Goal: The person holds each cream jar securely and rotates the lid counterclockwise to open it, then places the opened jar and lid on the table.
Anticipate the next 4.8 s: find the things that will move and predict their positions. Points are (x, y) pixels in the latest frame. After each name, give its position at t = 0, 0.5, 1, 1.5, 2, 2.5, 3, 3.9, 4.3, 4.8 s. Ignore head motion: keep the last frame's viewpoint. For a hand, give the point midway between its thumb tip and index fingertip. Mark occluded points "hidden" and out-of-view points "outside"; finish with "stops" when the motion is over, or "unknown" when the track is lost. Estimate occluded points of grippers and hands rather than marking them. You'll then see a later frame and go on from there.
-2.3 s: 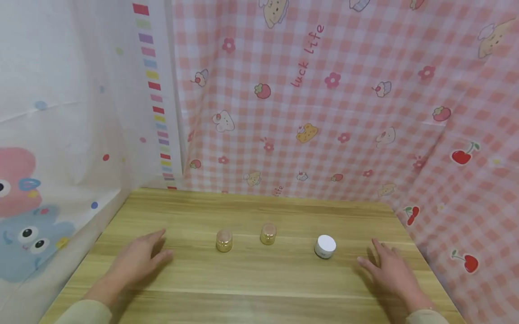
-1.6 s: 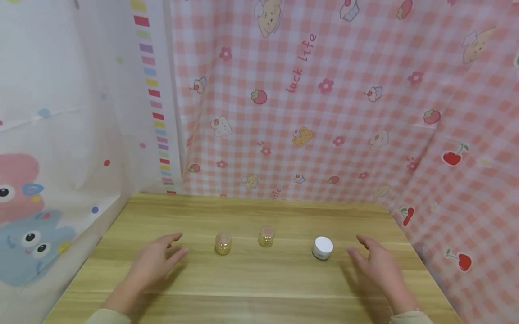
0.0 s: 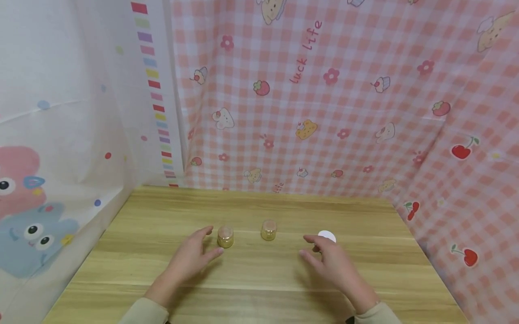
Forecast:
small gold cream jar: (225, 241) (225, 241) (225, 241) (226, 240) (225, 240) (225, 240) (225, 240) (235, 249) (242, 257) (245, 259)
round gold jar lid: (225, 232) (225, 232) (225, 232) (226, 232) (225, 233) (226, 234) (226, 236) (242, 245) (253, 253) (255, 255)
left hand: (218, 234) (221, 236) (224, 237) (226, 235) (228, 234) (229, 234) (230, 236) (246, 244) (253, 253) (254, 255)
right hand: (299, 241) (290, 246) (279, 249) (270, 251) (261, 251) (257, 253) (259, 254) (254, 245) (251, 253) (251, 254)

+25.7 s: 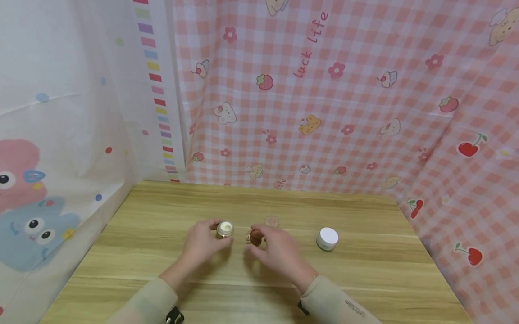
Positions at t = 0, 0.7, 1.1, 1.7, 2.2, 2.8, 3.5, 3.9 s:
small gold cream jar: (225, 231) (216, 229) (215, 231) (209, 230) (205, 229) stops
round gold jar lid: (254, 237) (250, 237) (247, 237) (238, 235) (234, 233) stops
left hand: (229, 228) (221, 225) (220, 227) (214, 226) (209, 226) (209, 226) (216, 219) (242, 232)
right hand: (248, 233) (245, 233) (242, 233) (238, 236) (236, 233) (231, 232) (253, 246) (277, 245)

